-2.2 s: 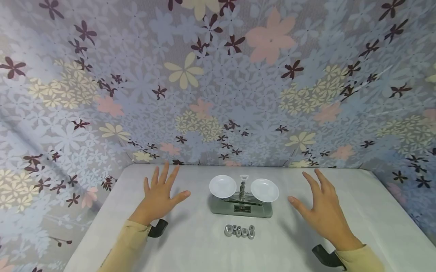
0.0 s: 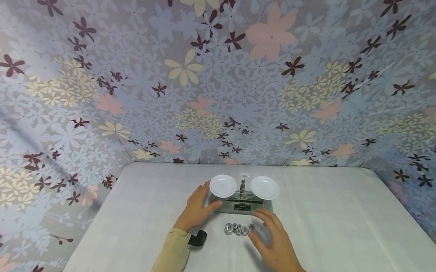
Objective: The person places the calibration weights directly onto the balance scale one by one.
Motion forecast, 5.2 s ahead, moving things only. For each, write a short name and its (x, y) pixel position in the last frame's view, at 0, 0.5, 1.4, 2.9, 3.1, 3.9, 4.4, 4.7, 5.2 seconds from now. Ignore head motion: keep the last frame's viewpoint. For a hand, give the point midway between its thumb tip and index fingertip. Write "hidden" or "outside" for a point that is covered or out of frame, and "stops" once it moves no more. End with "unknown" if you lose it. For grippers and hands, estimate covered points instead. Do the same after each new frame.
medium silver calibration weight: (251, 232) (251, 232) (251, 231) (252, 230) (252, 229) (251, 215) (250, 205) (250, 199) (252, 191)
left hand: (221, 190) (223, 192) (224, 198) stops
right hand: (256, 221) (253, 224) (254, 229) (257, 226) (258, 225) (257, 212) (257, 202) (257, 197) (259, 187)

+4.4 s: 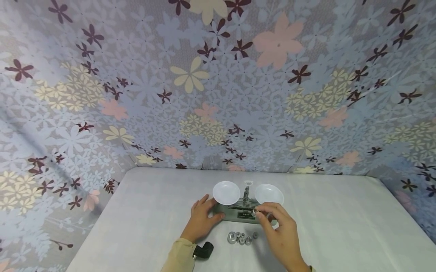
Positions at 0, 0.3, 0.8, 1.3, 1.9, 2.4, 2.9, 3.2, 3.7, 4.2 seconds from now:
medium silver calibration weight: (255, 213) (255, 207) (257, 199) (261, 192) (266, 191) (270, 191) stops
right hand: (261, 209) (261, 204) (263, 195) (267, 189) (272, 187) (275, 187) stops

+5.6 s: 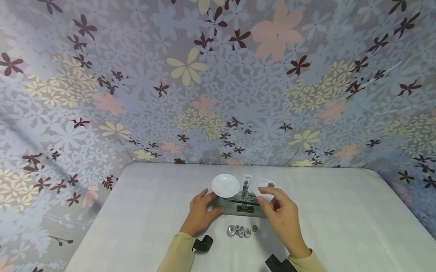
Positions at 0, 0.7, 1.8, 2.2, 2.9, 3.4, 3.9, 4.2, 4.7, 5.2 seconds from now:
small silver calibration weight: (254, 228) (254, 228) (254, 228) (254, 228) (254, 228) (253, 228) (253, 227) (253, 225) (253, 221) (253, 218)
right hand: (263, 192) (254, 211) (254, 221) (253, 224) (258, 224) (258, 224) (258, 221) (259, 219) (257, 217) (257, 215)

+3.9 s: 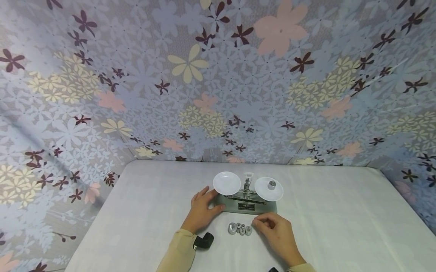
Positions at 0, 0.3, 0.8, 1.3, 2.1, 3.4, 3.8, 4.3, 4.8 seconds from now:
small silver calibration weight: (254, 225) (254, 223) (254, 220) (254, 217) (261, 208) (270, 198) (273, 195) stops
right hand: (260, 219) (260, 217) (258, 215) (259, 213) (266, 206) (275, 195) (279, 193) stops

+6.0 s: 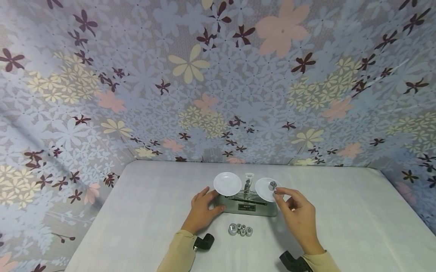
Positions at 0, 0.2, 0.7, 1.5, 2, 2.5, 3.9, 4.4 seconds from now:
right hand: (280, 192) (277, 195) (269, 205) (257, 218) (252, 222) (251, 225) stops

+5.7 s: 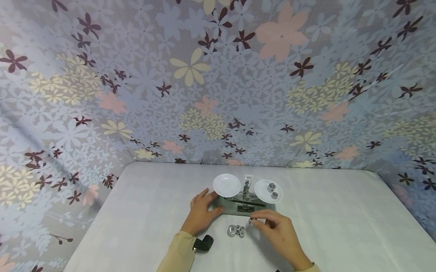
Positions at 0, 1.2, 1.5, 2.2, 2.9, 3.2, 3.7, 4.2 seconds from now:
medium silver calibration weight: (251, 221) (261, 202) (261, 198) (262, 193) stops
right hand: (256, 217) (266, 198) (266, 194) (267, 190) stops

